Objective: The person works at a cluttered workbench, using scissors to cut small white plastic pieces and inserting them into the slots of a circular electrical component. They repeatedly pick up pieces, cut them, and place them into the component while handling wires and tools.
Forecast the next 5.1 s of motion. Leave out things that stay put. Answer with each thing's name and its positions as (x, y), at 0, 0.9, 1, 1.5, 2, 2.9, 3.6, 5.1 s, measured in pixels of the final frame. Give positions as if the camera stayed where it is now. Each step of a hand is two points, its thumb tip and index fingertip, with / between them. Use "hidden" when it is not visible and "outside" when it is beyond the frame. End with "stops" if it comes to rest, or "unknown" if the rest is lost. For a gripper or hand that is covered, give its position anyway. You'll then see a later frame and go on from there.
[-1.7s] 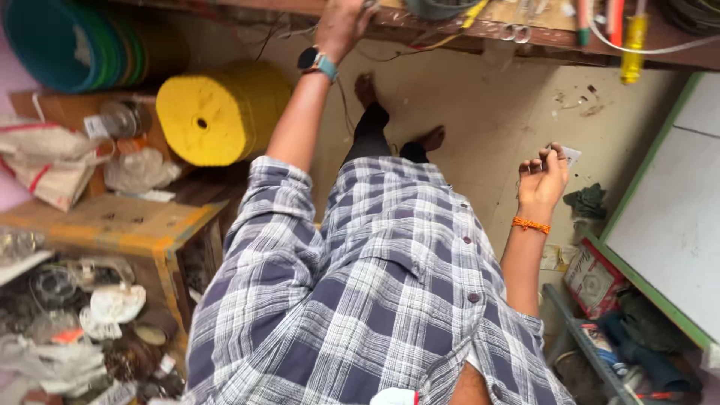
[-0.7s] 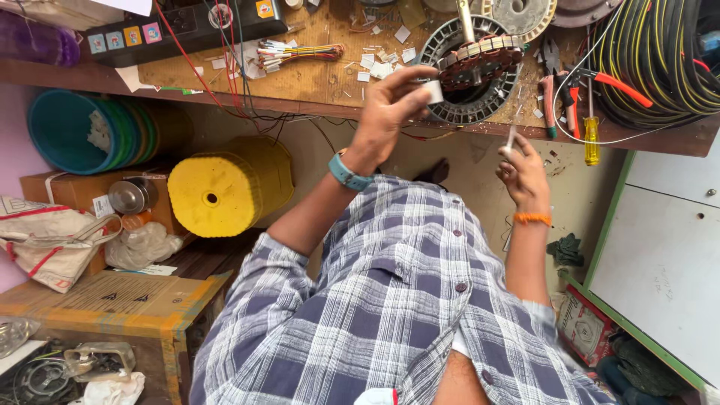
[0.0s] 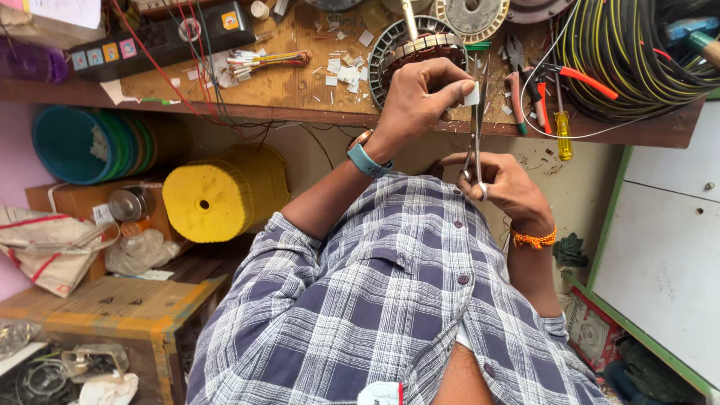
steel scissors: (477, 129) (532, 131) (603, 114) (588, 112) (576, 88) (463, 113) (575, 92) (477, 115)
small white plastic piece: (470, 94) (455, 82) (466, 82) (490, 98) (479, 109) (463, 72) (468, 128) (464, 74)
left hand: (469, 84)/(469, 84) (452, 72)/(456, 72) (455, 77)/(462, 80) (474, 94)/(482, 99) (482, 98)/(487, 94) (462, 60)/(459, 64) (476, 115)/(502, 74) (458, 66)/(461, 70)
right hand: (465, 194)/(445, 165) (499, 179)/(492, 167) (546, 171)/(525, 131) (499, 103)/(519, 96) (487, 117)/(504, 103) (442, 177)/(433, 150) (484, 119)/(501, 99) (461, 185)/(460, 166)

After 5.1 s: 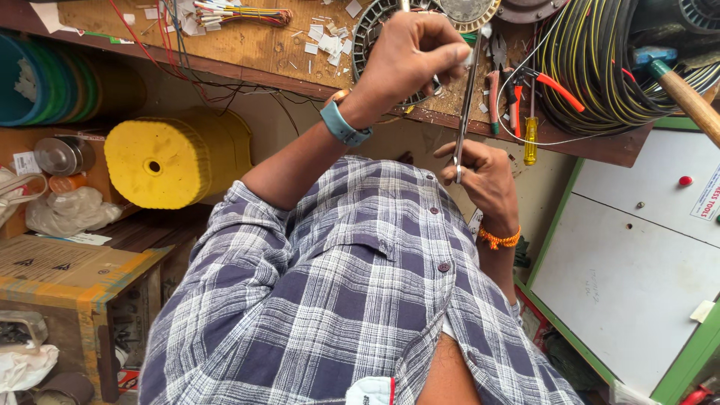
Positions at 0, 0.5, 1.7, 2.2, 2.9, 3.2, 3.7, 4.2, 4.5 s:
steel scissors: (467, 104) (455, 100) (448, 86) stops
small white plastic piece: (467, 57) (424, 94) (457, 110) hidden hidden hidden (450, 100) hidden hidden
left hand: (463, 47)/(463, 53) (415, 89)/(420, 85) (454, 110)/(456, 108) (445, 89)/(445, 78) (461, 90)/(468, 75) (459, 94)/(472, 77) (442, 105)/(443, 96) (444, 106)/(443, 104) (441, 95)/(438, 90)
right hand: (439, 172)/(440, 153) (449, 133)/(458, 127) (456, 110)/(470, 109) (457, 83)/(457, 78) (477, 84)/(486, 73) (469, 85)/(481, 76) (447, 104)/(456, 102) (451, 107)/(459, 102) (451, 93)/(450, 91)

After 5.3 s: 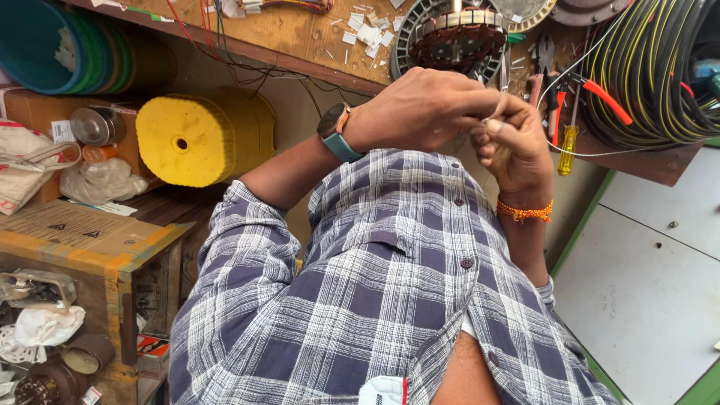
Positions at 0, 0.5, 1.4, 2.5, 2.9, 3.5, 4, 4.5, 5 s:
small white plastic piece: (491, 119) (491, 44) (465, 48) (458, 61) (456, 66) (448, 70) hidden hidden hidden
copper-wound stator with shaft: (457, 39) (461, 39) (436, 42) (436, 34) (424, 52) (421, 55) (420, 52) (423, 37) (455, 62)
left hand: (475, 132)/(495, 105) (475, 57)/(482, 4) (463, 46)/(466, 17) (449, 64)/(459, 32) (452, 80)/(445, 33) (446, 74)/(437, 40) (446, 73)/(440, 45) (449, 61)/(439, 19) (450, 100)/(451, 44)
right hand: (492, 123)/(489, 116) (495, 40)/(501, 39) (473, 52)/(474, 43) (461, 47)/(462, 44) (448, 73)/(465, 39) (447, 71)/(458, 43) (444, 69)/(457, 51) (469, 75)/(482, 56) (503, 115)/(501, 107)

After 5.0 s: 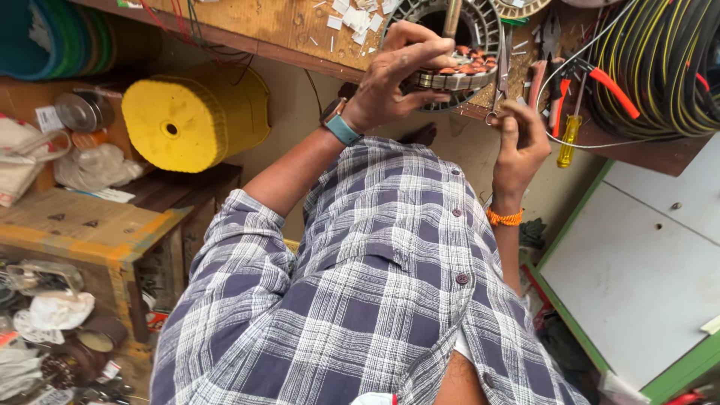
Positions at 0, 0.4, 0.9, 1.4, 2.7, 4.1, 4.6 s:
steel scissors: (501, 77) (501, 77) (501, 77) (501, 77) (501, 77) (501, 77) (550, 90)
copper-wound stator with shaft: (452, 72) (458, 72) (463, 76) (476, 54) (475, 46) (480, 37) (480, 37)
green-handled screwdriver: (513, 21) (513, 21) (513, 21) hidden (581, 88) hidden hidden
left hand: (449, 100)/(450, 43) (461, 97)/(460, 58) (470, 91)/(479, 61) (486, 62)/(491, 37) (486, 65)/(502, 28) (311, 28)/(307, 20) (341, 77)/(345, 60)
right hand: (507, 113)/(505, 103) (470, 83)/(489, 58) (478, 83)/(495, 59) (491, 74)/(508, 47) (582, 88)/(663, 55) (507, 116)/(502, 107) (542, 113)/(559, 98)

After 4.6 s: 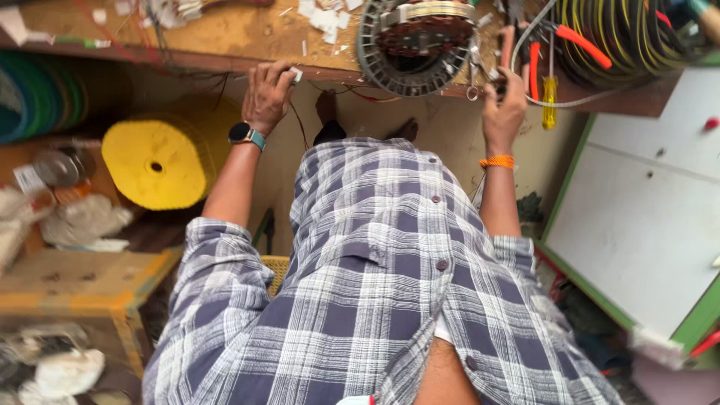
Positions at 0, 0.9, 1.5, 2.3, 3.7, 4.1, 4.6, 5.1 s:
steel scissors: (477, 63) (488, 71) (445, 103) (556, 83) (422, 89) (429, 77) (426, 74) (548, 57)
small white plastic piece: (296, 75) (370, 19) (436, 62) (431, 31) (412, 27) (416, 31) (407, 35) (420, 35)
left hand: (295, 94)/(294, 77) (353, 8)/outside (434, 51)/(434, 49) (415, 25)/(423, 17) (406, 18)/(405, 17) (411, 24)/(407, 24) (404, 23)/(401, 24) (401, 37)/(413, 30)
right hand: (493, 89)/(504, 71) (467, 124)/(469, 94) (437, 190)/(408, 143) (488, 146)/(474, 107) (410, 173)/(385, 118) (427, 163)/(398, 120) (423, 154)/(416, 131) (467, 110)/(466, 56)

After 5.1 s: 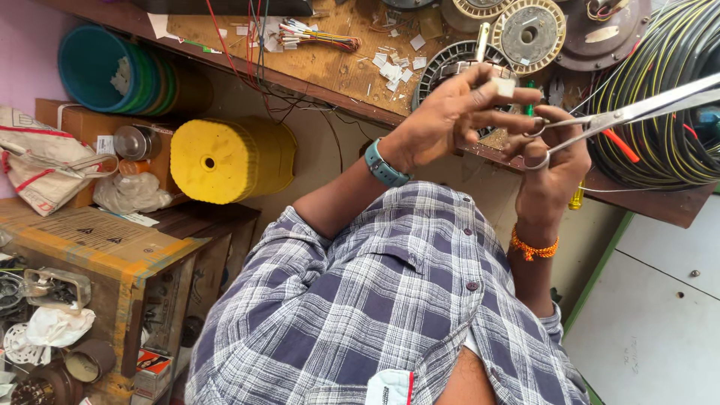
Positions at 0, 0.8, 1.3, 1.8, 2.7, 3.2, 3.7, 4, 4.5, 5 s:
steel scissors: (613, 118) (471, 124) (478, 127) (506, 130) (516, 102) stops
small white plastic piece: (504, 87) (471, 88) (459, 74) (450, 102) (494, 137) (480, 136) (499, 117) (501, 119) (506, 123) hidden
left hand: (489, 84)/(498, 83) (468, 80)/(470, 82) (454, 68)/(461, 67) (438, 102)/(442, 98) (485, 139)/(486, 141) (478, 133)/(475, 127) (485, 127)/(490, 111) (489, 135)/(486, 126) (499, 128)/(501, 119) (504, 129)/(500, 123)
right hand: (533, 150)/(537, 112) (444, 192)/(443, 163) (450, 182)/(454, 164) (503, 154)/(510, 138) (490, 139)/(500, 140) (485, 135)/(491, 133) (499, 112)/(502, 118) (499, 127)/(508, 122) (510, 124)/(520, 113) (506, 131)/(514, 125)

